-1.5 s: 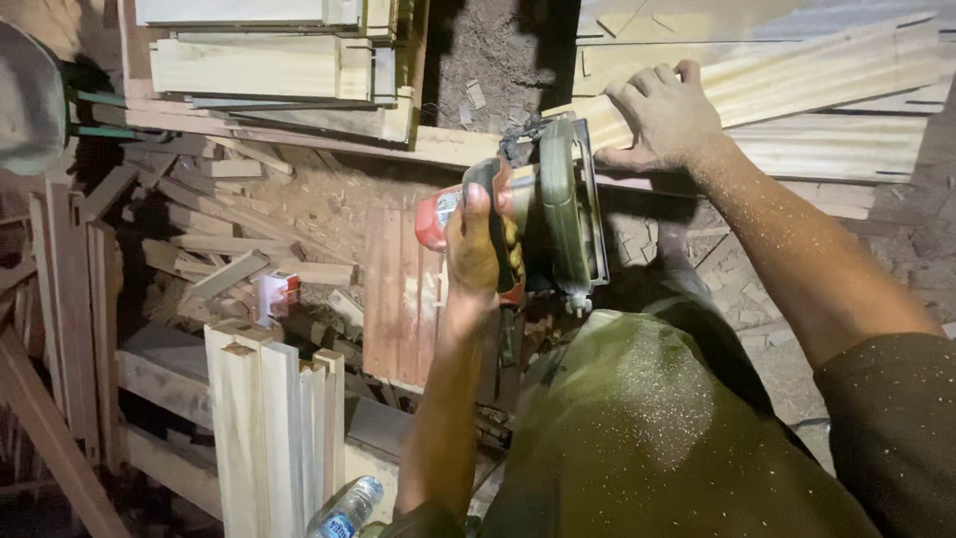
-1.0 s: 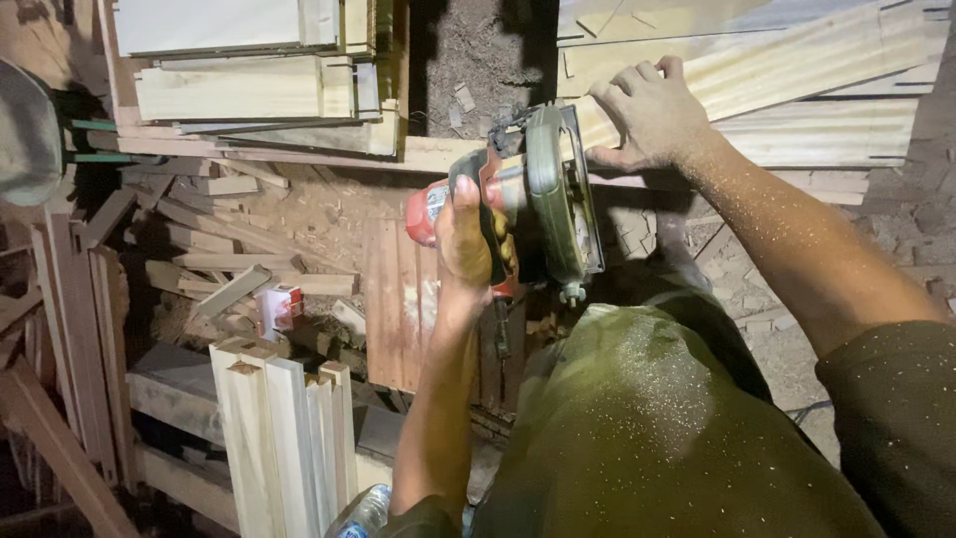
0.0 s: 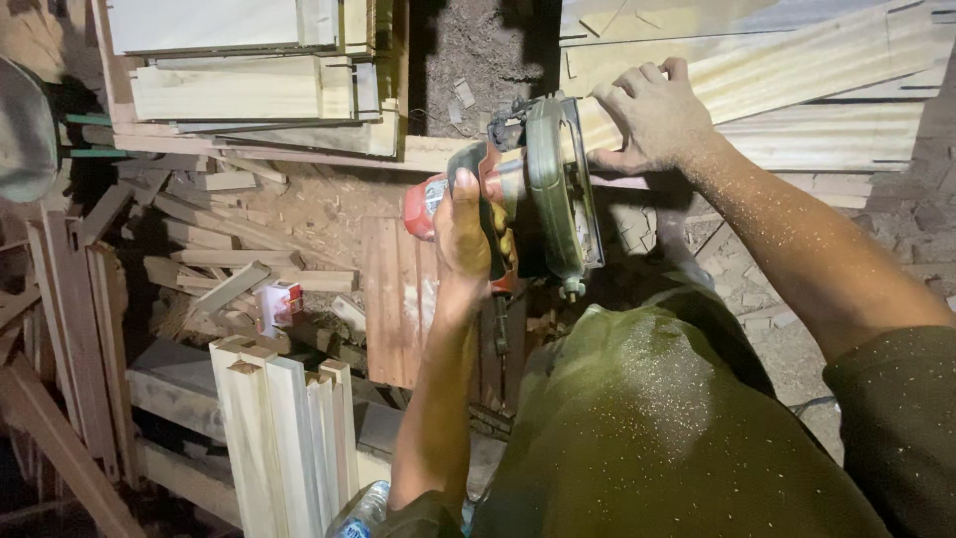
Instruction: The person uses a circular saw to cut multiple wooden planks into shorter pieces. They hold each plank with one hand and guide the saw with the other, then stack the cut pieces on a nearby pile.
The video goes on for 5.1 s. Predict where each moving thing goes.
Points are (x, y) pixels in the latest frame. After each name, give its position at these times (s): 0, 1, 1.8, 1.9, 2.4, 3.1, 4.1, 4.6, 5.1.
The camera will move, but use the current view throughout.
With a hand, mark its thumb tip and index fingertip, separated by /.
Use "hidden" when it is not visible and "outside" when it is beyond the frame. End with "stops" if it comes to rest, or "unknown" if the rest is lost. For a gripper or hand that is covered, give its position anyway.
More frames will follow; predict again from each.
red and grey circular saw: (520, 196) (518, 179) (517, 164) (516, 163) (510, 145) (501, 152) (467, 278) (530, 238) (541, 222)
pale yellow wooden plank: (747, 81) (747, 83) (748, 87) (749, 87) (746, 89) (747, 90) (742, 102) (763, 90) (764, 89)
left hand: (455, 175)/(492, 198) (451, 157)/(488, 182) (449, 142)/(483, 173) (448, 134)/(483, 170) (444, 114)/(479, 150) (435, 119)/(472, 149) (392, 276)/(433, 244) (469, 221)/(506, 232) (481, 207)/(516, 211)
right hand: (593, 164)/(603, 91) (597, 162)/(602, 93) (599, 170)/(605, 99) (597, 170)/(605, 100) (597, 172)/(607, 103) (601, 170)/(605, 102) (621, 138)/(614, 100) (611, 182)/(612, 105) (609, 176)/(612, 105)

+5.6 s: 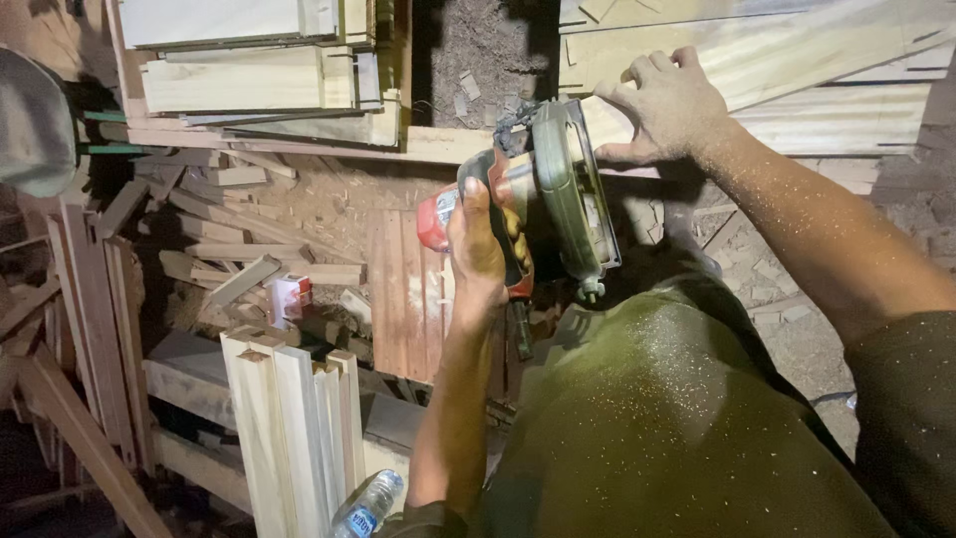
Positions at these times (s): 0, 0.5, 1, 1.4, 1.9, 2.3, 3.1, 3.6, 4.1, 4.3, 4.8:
red and grey circular saw: (527, 202) (525, 192) (522, 179) (520, 165) (515, 151) (506, 133) (434, 236) (446, 251) (480, 246) (495, 231) (536, 206)
pale yellow wooden plank: (754, 69) (754, 69) (751, 70) (750, 71) (747, 72) (751, 77) (865, 49) (772, 73) (756, 77) (754, 69) (770, 68)
left hand: (466, 184)/(505, 201) (463, 171)/(504, 191) (458, 157)/(501, 180) (453, 144)/(493, 172) (446, 126)/(487, 158) (435, 93)/(472, 128) (355, 229)/(401, 229) (369, 252)/(417, 250) (406, 235)/(455, 222) (434, 229)/(476, 213) (472, 187)/(511, 213)
right hand: (600, 163)/(606, 91) (603, 160)/(605, 91) (604, 161)/(605, 94) (602, 165)/(603, 96) (608, 166)/(604, 100) (607, 172)/(609, 103) outside (794, 98)/(781, 116) (623, 147)/(648, 74) (621, 152)/(638, 74) (616, 155)/(628, 81)

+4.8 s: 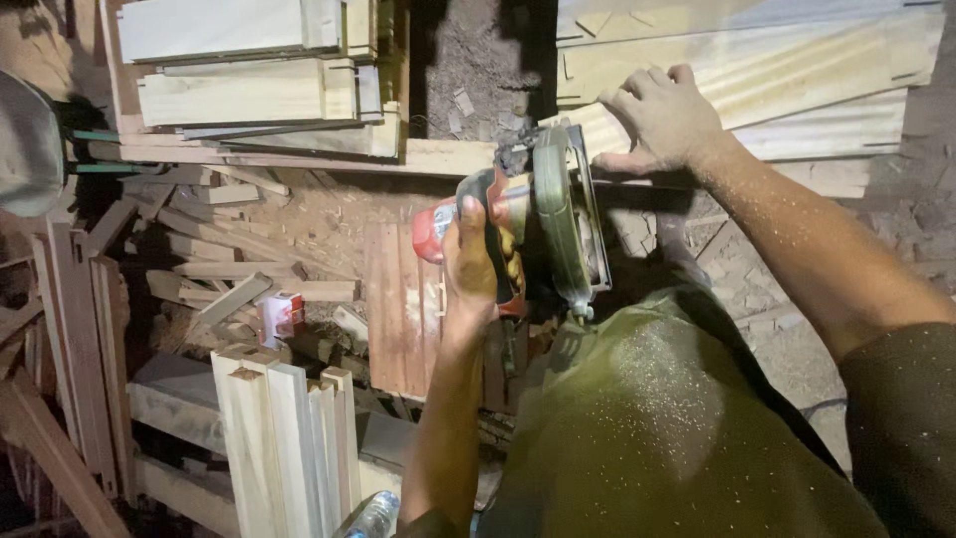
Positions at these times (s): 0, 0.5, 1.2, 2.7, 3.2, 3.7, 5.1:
red and grey circular saw: (523, 221) (529, 208) (528, 199) (525, 174) (523, 167) (520, 162) (458, 219)
left hand: (462, 204)/(499, 228) (470, 190)/(501, 223) (469, 177)/(502, 202) (459, 153)/(495, 178) (460, 143)/(496, 161) (454, 135)/(488, 163) (379, 208)/(429, 212)
right hand: (599, 172)/(608, 102) (600, 169)/(607, 98) (600, 164)/(607, 98) (603, 169)/(608, 104) (602, 172)/(609, 107) (603, 174)/(609, 107) (651, 160)/(661, 77)

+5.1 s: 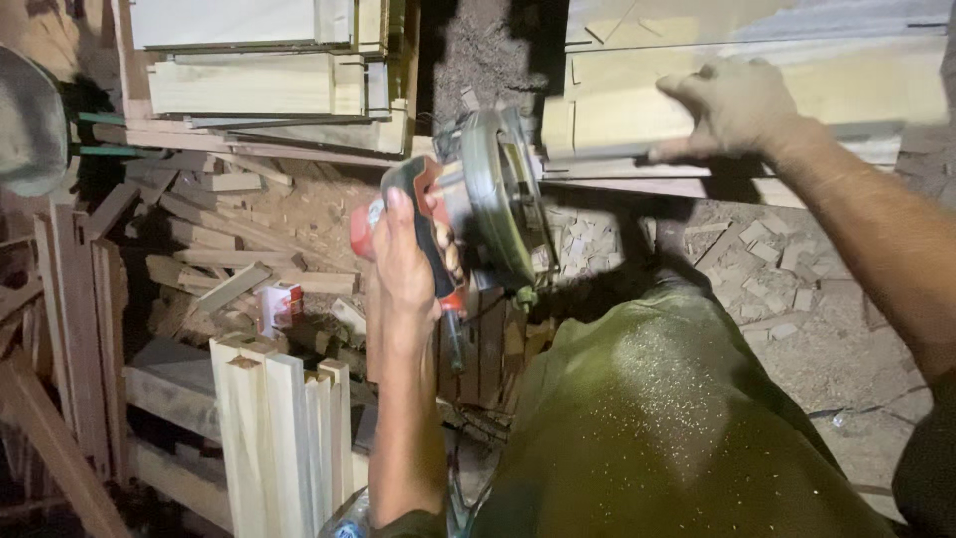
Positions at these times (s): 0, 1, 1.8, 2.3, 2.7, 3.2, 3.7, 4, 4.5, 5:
red and grey circular saw: (463, 209) (491, 234) (529, 210) (528, 206) (527, 201) (528, 194) (527, 184) (528, 182) (524, 175) (521, 155)
pale yellow wooden plank: (732, 108) (727, 120) (745, 95) stops
left hand: (387, 194)/(435, 201) (431, 225)/(478, 229) (468, 194)/(510, 213) (470, 188)/(509, 211) (469, 184)/(505, 206) (465, 176)/(496, 212) (463, 163)/(497, 193) (464, 161)/(502, 183) (461, 150)/(495, 174) (456, 130)/(490, 170)
right hand: (654, 162)/(668, 81) (602, 168)/(609, 120) (602, 178)/(607, 109) (603, 180)/(607, 110) (604, 178)/(606, 111) (605, 178)/(606, 113) (605, 179)/(608, 115) (606, 181)/(609, 116) (609, 185)/(608, 119) (608, 189)/(609, 120)

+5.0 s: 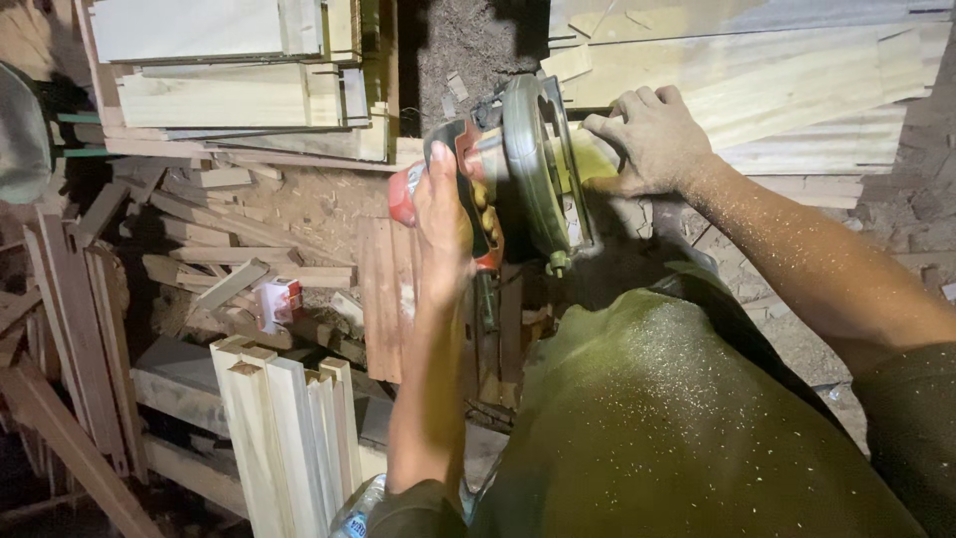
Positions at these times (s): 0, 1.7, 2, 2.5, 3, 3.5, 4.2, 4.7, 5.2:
red and grey circular saw: (497, 173) (422, 308) (434, 321) (431, 322) (434, 309) (448, 309) (504, 275) (526, 252) (530, 243)
pale yellow wooden plank: (732, 106) (706, 118) (468, 35) outside outside hidden hidden hidden hidden
greyish white wooden plank: hidden hidden outside outside outside (712, 40) (733, 123) (745, 116) (755, 119)
left hand: (429, 151)/(467, 188) (357, 315)/(387, 287) (374, 319)/(406, 317) (358, 333)/(390, 322) (370, 321)/(402, 313) (380, 309)/(421, 306) (445, 262)/(480, 248) (467, 235)/(506, 225) (470, 232)/(508, 234)
right hand: (593, 194)/(592, 123) (747, 165)/(773, 76) (602, 89)/(635, 1) outside outside (781, 93)/outside (596, 183)/(605, 109) stops

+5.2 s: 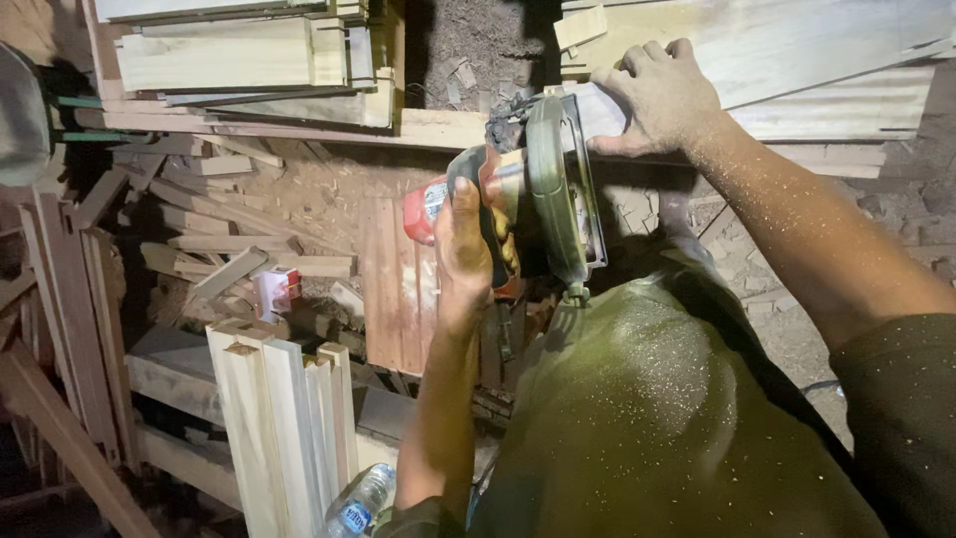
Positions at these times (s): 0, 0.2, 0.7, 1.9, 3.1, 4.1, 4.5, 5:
red and grey circular saw: (517, 197) (517, 194) (516, 181) (514, 163) (509, 147) (496, 112) (471, 176) (435, 247)
greyish white wooden plank: (750, 64) (753, 63) (754, 61) (758, 63) (754, 64) (751, 78) (742, 84) (720, 86)
left hand: (455, 182)/(496, 190) (454, 180)/(492, 179) (453, 169)/(493, 180) (448, 142)/(486, 175) (442, 123)/(478, 156) (428, 64)/(470, 106) (397, 152)/(441, 163) (366, 240)/(409, 218)
right hand: (593, 152)/(601, 74) (594, 149)/(601, 74) (594, 148)/(602, 74) (599, 151)/(602, 81) (598, 157)/(599, 86) (599, 165)/(598, 92) (590, 152)/(589, 88) (669, 172)/(654, 89)

